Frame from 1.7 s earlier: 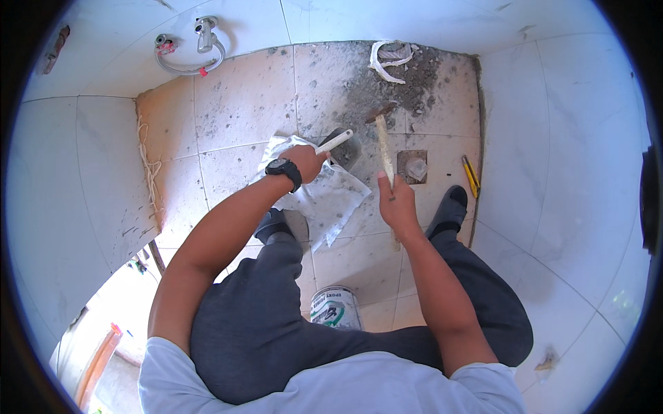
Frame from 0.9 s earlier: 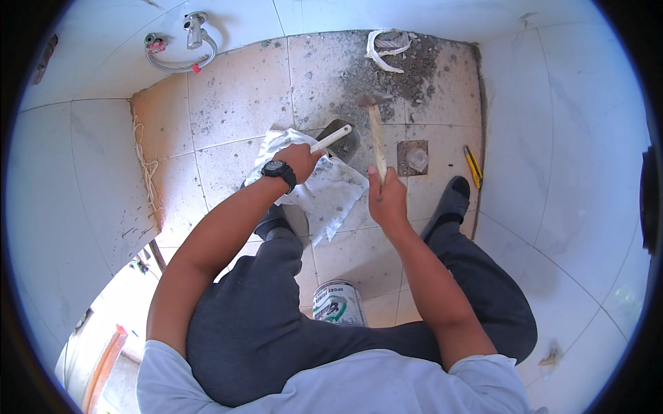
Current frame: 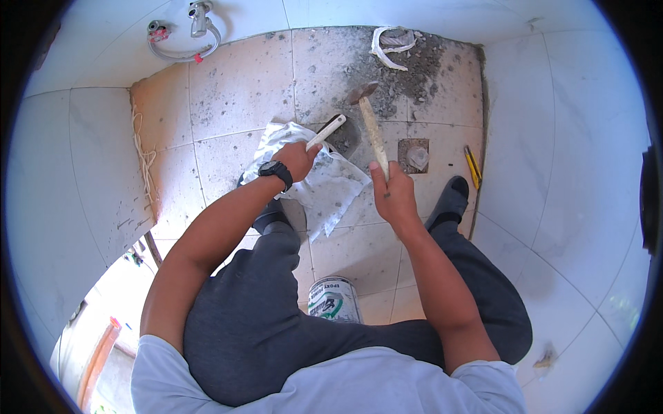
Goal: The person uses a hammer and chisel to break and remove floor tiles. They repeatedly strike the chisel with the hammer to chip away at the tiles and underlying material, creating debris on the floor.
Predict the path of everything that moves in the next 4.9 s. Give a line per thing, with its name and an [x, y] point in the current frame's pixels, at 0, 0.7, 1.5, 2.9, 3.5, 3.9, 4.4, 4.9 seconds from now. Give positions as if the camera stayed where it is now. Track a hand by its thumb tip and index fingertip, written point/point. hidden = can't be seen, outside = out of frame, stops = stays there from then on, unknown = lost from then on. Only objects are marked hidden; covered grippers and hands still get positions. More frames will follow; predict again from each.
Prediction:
wooden-handled hammer: [374, 135] [376, 149] [371, 172] [360, 149] [360, 151] [358, 141] [367, 130] [408, 124]
white-handled chisel: [322, 135] [332, 141] [336, 143] [324, 145] [325, 146] [326, 145] [329, 139] [314, 126]
left hand: [321, 144]/[302, 158] [324, 154]/[308, 156] [329, 157]/[315, 160] [323, 155]/[307, 163] [323, 156]/[309, 164] [325, 153]/[309, 164] [328, 151]/[312, 162] [310, 135]/[288, 148]
right hand: [373, 164]/[383, 179] [368, 176]/[374, 186] [363, 191]/[368, 198] [365, 179]/[375, 185] [366, 175]/[379, 184] [365, 169]/[379, 176] [367, 165]/[380, 172] [437, 153]/[448, 146]

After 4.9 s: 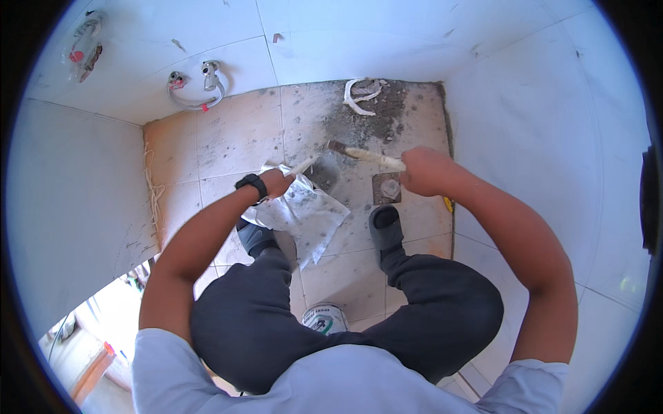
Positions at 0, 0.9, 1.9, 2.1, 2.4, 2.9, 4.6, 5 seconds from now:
wooden-handled hammer: [372, 157] [355, 164] [345, 178] [339, 172] [345, 173] [346, 175] [345, 176] [345, 167]
white-handled chisel: [300, 168] [311, 185] [314, 189] [313, 189] [314, 187] [315, 186] stops
left hand: [297, 175]/[279, 187] [315, 196]/[308, 208] [318, 197]/[306, 206] [318, 196]/[307, 208] [318, 196]/[307, 206] [319, 195]/[308, 206] [318, 193]/[305, 207] [318, 189]/[304, 203]
right hand: [397, 177]/[407, 171] [367, 185]/[380, 194] [360, 193]/[371, 198] [358, 194]/[369, 199] [360, 193]/[372, 198] [361, 193]/[373, 197] [357, 191]/[367, 195] [357, 189]/[368, 192]

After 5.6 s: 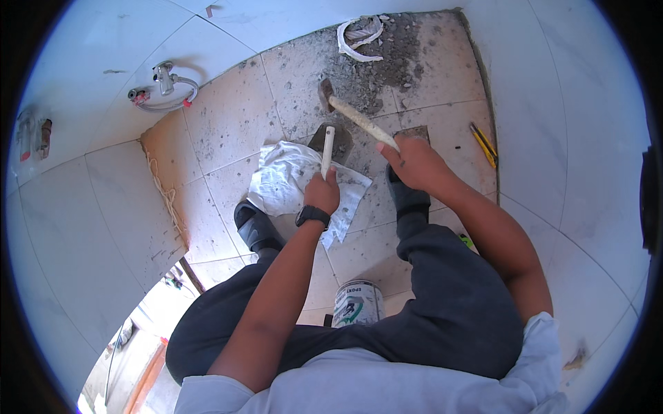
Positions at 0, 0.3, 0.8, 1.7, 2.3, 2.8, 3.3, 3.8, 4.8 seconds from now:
wooden-handled hammer: [364, 122] [368, 121] [356, 128] [356, 137] [358, 129] [366, 122] [360, 131] [355, 125] [359, 139]

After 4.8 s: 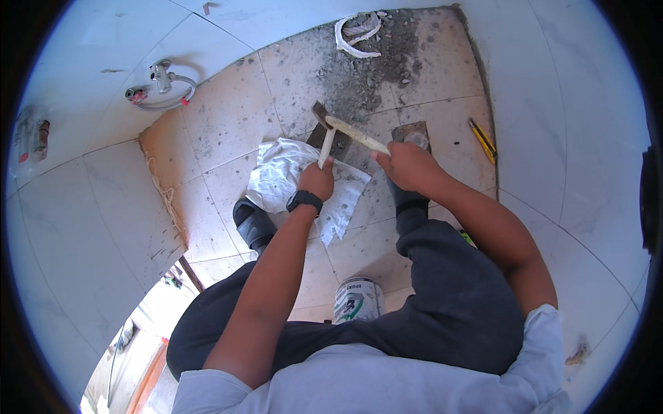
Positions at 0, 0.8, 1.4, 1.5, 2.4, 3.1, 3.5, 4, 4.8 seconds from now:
wooden-handled hammer: [357, 135] [364, 141] [367, 144] [369, 147] [365, 140] [369, 132] [365, 130] [354, 122] [358, 124]
left hand: [330, 158]/[320, 173] [338, 167]/[326, 180] [337, 168]/[325, 178] [337, 167]/[325, 178] [339, 167]/[327, 179] [329, 163]/[324, 179] [337, 161]/[328, 176] [335, 156]/[323, 172] [334, 156]/[319, 171]
right hand: [376, 154]/[395, 161] [385, 161]/[403, 164] [387, 165]/[404, 168] [387, 166]/[405, 169] [388, 166]/[405, 168] [389, 159]/[406, 163] [385, 155]/[403, 160] [377, 151]/[394, 157] [378, 152]/[392, 157]

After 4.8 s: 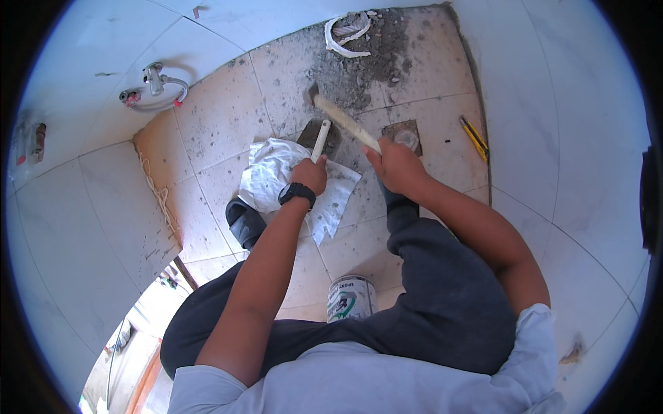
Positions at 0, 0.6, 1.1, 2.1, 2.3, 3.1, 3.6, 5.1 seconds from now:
wooden-handled hammer: [347, 123] [350, 134] [361, 124] [355, 147] [360, 148] [369, 131] [373, 132] [387, 147]
white-handled chisel: [319, 144] [318, 155] [324, 154] [323, 159] [324, 159] [324, 156] [312, 157] [344, 154]
left hand: [325, 155]/[311, 170] [322, 165]/[309, 180] [327, 168]/[316, 181] [327, 171]/[315, 182] [327, 171]/[316, 182] [329, 165]/[318, 182] [318, 167]/[322, 185] [343, 175]/[338, 180]
right hand: [367, 151]/[382, 156] [368, 153]/[386, 160] [380, 151]/[398, 161] [377, 168]/[394, 172] [378, 170]/[395, 173] [388, 158]/[407, 168] [392, 157]/[410, 167] [399, 170]/[411, 176]

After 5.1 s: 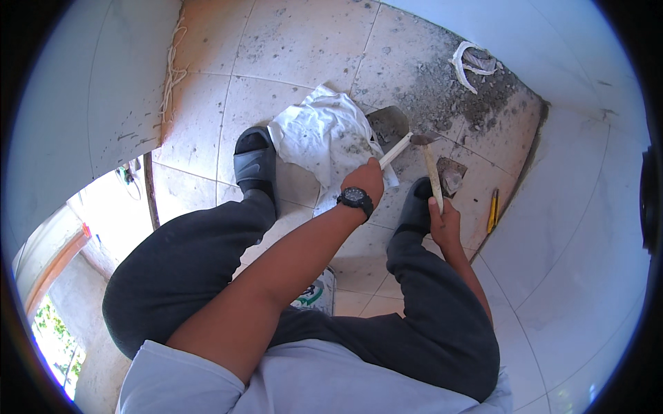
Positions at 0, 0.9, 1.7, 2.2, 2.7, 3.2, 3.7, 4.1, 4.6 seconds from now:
wooden-handled hammer: [432, 174] [449, 183] [438, 176] [437, 176] [435, 185] [424, 183] [427, 185] [433, 180] [447, 167]
white-handled chisel: [393, 154] [392, 153] [395, 157] [392, 157] [389, 157] [386, 158] [384, 156] [383, 153] [384, 138]
left hand: [381, 172]/[371, 172] [378, 172]/[370, 172] [387, 175]/[374, 178] [385, 174]/[372, 178] [382, 173]/[368, 177] [380, 171]/[364, 176] [380, 170]/[363, 174] [379, 168]/[364, 173] [381, 153]/[367, 173]

